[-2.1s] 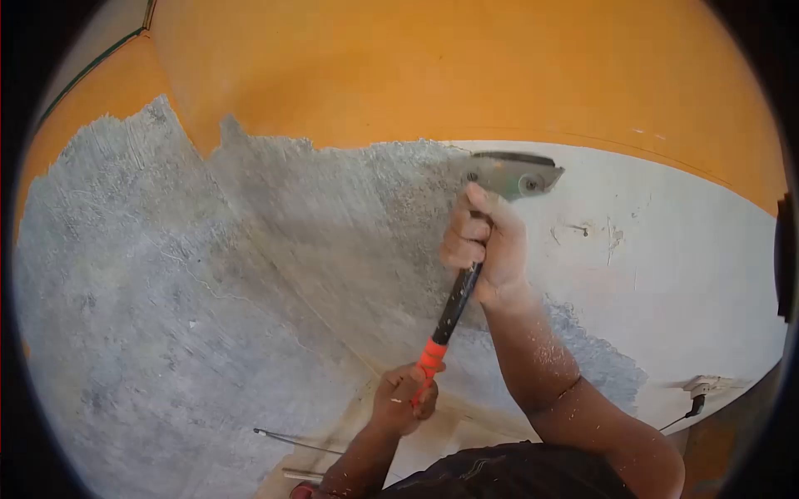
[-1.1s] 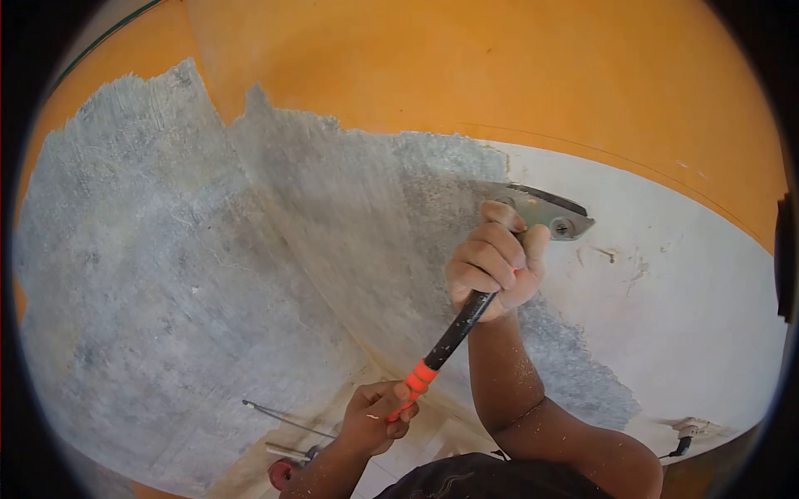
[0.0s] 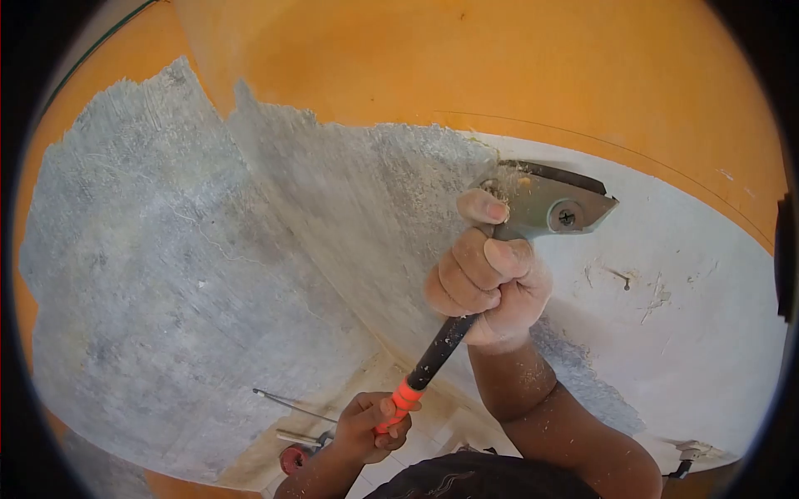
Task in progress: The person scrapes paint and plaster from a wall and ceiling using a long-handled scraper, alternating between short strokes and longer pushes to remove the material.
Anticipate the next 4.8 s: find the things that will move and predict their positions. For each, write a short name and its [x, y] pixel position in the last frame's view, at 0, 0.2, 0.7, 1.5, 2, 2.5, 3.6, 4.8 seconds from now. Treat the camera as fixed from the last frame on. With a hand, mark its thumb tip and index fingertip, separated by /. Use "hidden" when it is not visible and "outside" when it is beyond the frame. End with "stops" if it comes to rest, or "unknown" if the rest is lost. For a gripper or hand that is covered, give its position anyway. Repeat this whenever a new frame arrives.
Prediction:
long-handled scraper with black and orange handle: [466, 316] [471, 333] [454, 308] [444, 308] [435, 305] [430, 300] [433, 304] [423, 297]
left hand: [385, 405]/[418, 409] [391, 422]/[423, 420] [375, 397]/[407, 397] [354, 396]/[381, 395] [355, 389]/[381, 388] [351, 388]/[382, 389] [360, 382]/[383, 388] [354, 373]/[382, 378]
right hand: [505, 243]/[501, 221] [507, 269]/[502, 242] [485, 226]/[486, 211] [479, 223]/[488, 205] [462, 237]/[470, 221] [456, 215]/[466, 202] [448, 226]/[460, 212] [435, 218]/[450, 205]

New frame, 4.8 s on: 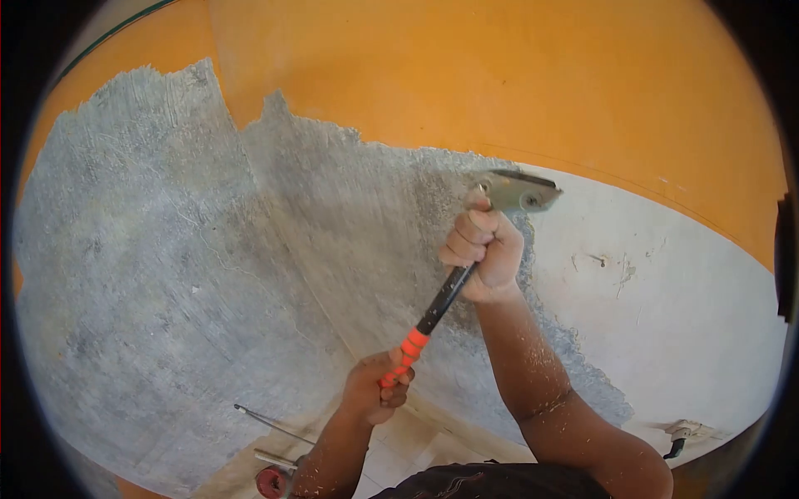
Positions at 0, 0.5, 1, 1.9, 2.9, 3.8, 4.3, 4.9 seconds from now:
long-handled scraper with black and orange handle: [461, 273] [456, 266] [462, 405] [532, 430] [546, 427] [551, 421] [548, 428] [552, 421]
left hand: [390, 349]/[412, 356] [395, 338]/[414, 346] [417, 438]/[417, 442] [504, 461]/[491, 468] [520, 460]/[504, 472] [524, 457]/[506, 469] [519, 465]/[500, 478] [524, 456]/[503, 468]
right hand: [478, 211]/[487, 203] [472, 206]/[479, 200] [484, 374]/[483, 376] [574, 393]/[558, 400] [583, 381]/[566, 399] [588, 375]/[570, 392] [587, 384]/[570, 402] [596, 376]/[578, 393]

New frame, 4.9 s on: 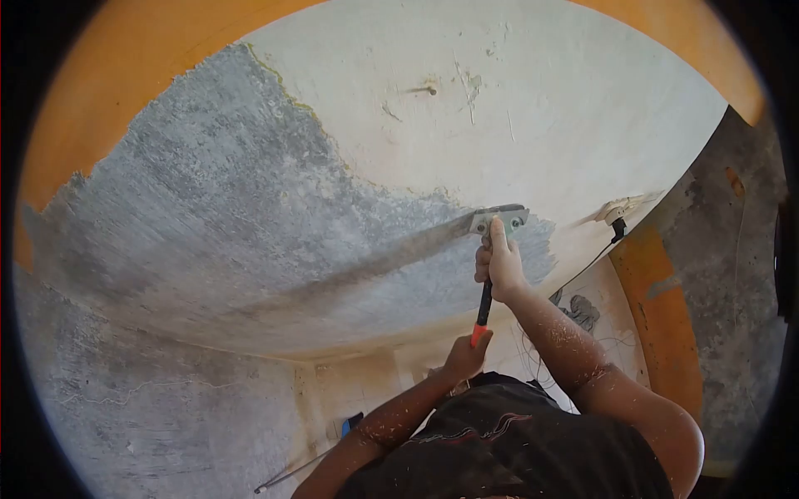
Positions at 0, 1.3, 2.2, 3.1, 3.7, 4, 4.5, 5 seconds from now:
long-handled scraper with black and orange handle: [487, 287] [486, 307] [475, 284] [474, 288] [479, 297] [485, 304] [482, 311] [479, 289]
right hand: [497, 219]/[491, 246] [494, 239]/[488, 265] [483, 211]/[476, 240] [477, 215]/[473, 244] [485, 230]/[480, 258] [492, 233]/[485, 260] [489, 232]/[481, 260] [483, 218]/[480, 247]

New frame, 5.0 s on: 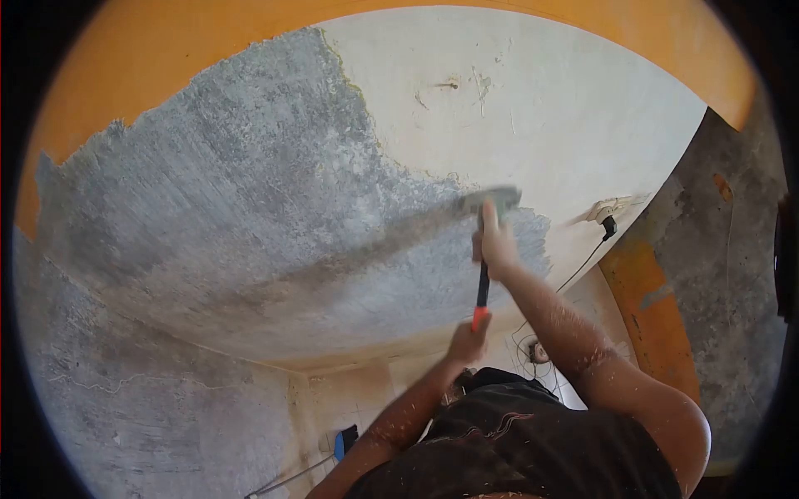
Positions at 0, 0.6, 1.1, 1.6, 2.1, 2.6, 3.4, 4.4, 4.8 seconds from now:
long-handled scraper with black and orange handle: [484, 271] [486, 253] [485, 255] [460, 299] [458, 293] [464, 271] [473, 272] [459, 285] [492, 295]
left hand: [488, 312]/[483, 341] [488, 301]/[481, 326] [485, 305]/[478, 326] [461, 357]/[450, 355] [466, 335]/[469, 348] [476, 311]/[479, 325] [487, 311]/[490, 324] [468, 327]/[467, 338] [491, 338]/[483, 344]
right hand: [488, 202]/[486, 229] [496, 180]/[489, 208] [492, 185]/[485, 211] [472, 224]/[459, 249] [461, 221]/[451, 251] [459, 193]/[457, 226] [461, 193]/[461, 226] [458, 219]/[450, 243] [512, 230]/[505, 258]

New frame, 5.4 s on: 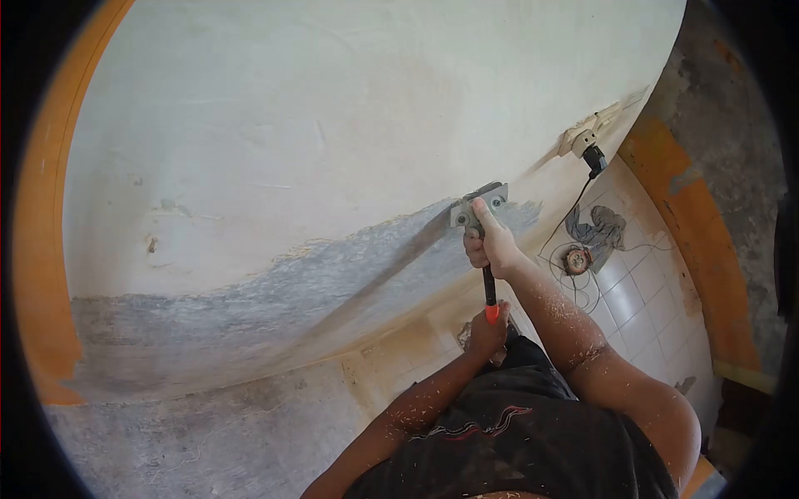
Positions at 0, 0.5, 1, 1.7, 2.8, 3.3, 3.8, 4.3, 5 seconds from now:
right hand: [482, 200]/[482, 235] [484, 214]/[486, 248] [483, 196]/[485, 233] [500, 197]/[499, 232] [495, 191]/[497, 230] [503, 196]/[502, 233] [497, 186]/[501, 226] [475, 184]/[478, 226] [473, 179]/[480, 224]

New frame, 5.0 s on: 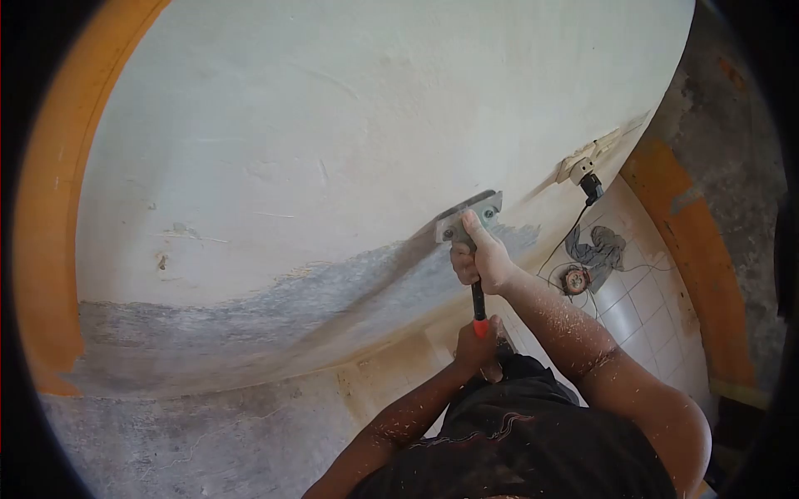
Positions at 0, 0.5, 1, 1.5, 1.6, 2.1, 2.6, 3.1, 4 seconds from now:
long-handled scraper with black and orange handle: [477, 284] [487, 302] [471, 296] [473, 309] [470, 314] [447, 313] [447, 328] [429, 319] [460, 322]
left hand: [497, 321]/[494, 334] [501, 337]/[499, 350] [491, 332]/[490, 348] [495, 347]/[493, 363] [491, 343]/[491, 358] [475, 345]/[475, 362] [474, 356]/[475, 371] [457, 351]/[456, 366] [478, 356]/[475, 369]
right hand: [469, 208]/[474, 252] [481, 229]/[481, 265] [458, 224]/[465, 263] [461, 245]/[465, 281] [450, 245]/[457, 278] [425, 242]/[431, 280] [419, 260]/[426, 294] [406, 246]/[414, 287] [450, 251]/[455, 290]

